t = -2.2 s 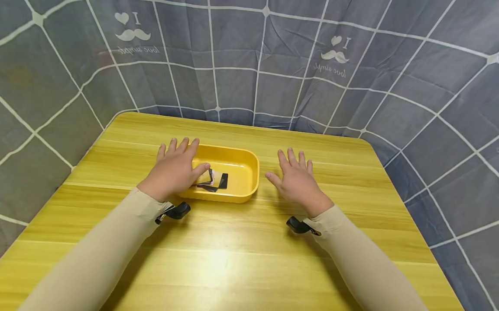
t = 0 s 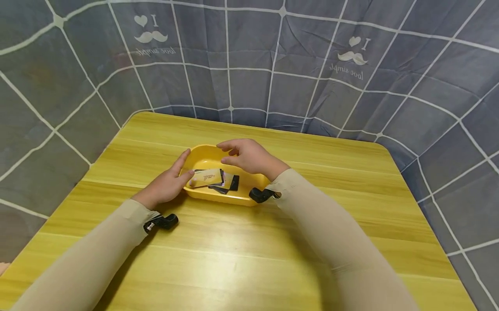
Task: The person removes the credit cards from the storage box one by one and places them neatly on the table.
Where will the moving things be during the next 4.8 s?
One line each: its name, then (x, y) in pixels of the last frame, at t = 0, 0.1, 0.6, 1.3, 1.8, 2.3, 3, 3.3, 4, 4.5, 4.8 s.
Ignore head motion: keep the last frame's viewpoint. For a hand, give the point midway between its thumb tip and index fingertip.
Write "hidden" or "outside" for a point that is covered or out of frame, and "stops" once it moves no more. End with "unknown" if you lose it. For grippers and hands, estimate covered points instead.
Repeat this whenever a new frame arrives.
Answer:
gold credit card: (206, 178) (206, 178) (206, 178) (205, 174) (205, 174) (205, 175) (206, 175) (205, 175) (206, 173) (210, 168) (229, 150)
right hand: (217, 154) (214, 155) (210, 162) (212, 173) (212, 174) (212, 174) (212, 175) (212, 175) (213, 173) (218, 167) (238, 151)

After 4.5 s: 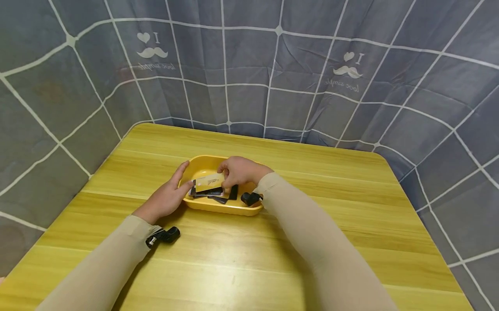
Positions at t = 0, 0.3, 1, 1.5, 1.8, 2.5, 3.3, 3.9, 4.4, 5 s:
gold credit card: (210, 182) (228, 164) (287, 168) stops
right hand: (218, 179) (237, 164) (294, 169) (291, 173) (291, 173) (290, 173) (291, 173) (291, 172) (291, 170) (276, 149)

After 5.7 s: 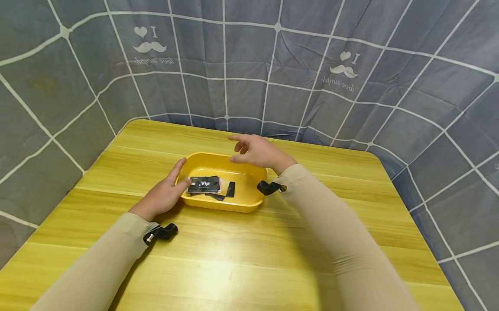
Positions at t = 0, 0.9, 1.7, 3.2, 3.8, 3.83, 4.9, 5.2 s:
black VIP card: (203, 184) (203, 184) (205, 184) (205, 182) (204, 180) (204, 180) (216, 165) (231, 154)
right hand: (225, 149) (205, 172) (210, 185) (211, 184) (211, 181) (212, 181) (224, 163) (239, 153)

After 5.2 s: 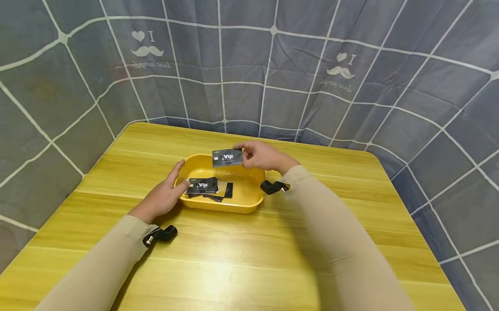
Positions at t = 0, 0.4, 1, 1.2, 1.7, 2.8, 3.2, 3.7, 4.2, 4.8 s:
black VIP card: (228, 157) (255, 152) (296, 158) (305, 163) (308, 171) (304, 176) stops
right hand: (236, 156) (264, 152) (303, 158) (311, 163) (315, 172) (310, 177) stops

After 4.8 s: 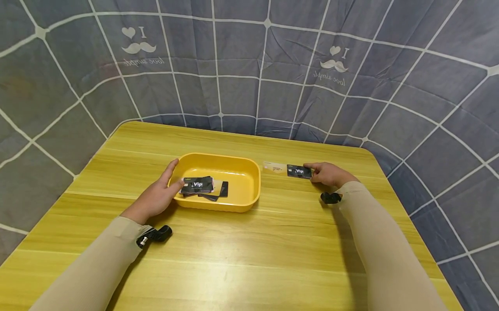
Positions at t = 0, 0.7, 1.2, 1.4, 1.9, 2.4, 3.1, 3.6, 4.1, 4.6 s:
right hand: (305, 172) (305, 172) (305, 172) (305, 172) (307, 170) (294, 141) (228, 140) (200, 160) (197, 170) (196, 179)

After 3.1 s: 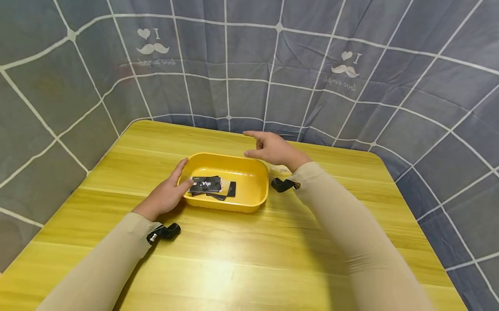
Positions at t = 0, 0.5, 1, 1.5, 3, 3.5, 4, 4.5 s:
right hand: (240, 144) (211, 164) (207, 174) (206, 183) (205, 188) (207, 184) (208, 178) (211, 175)

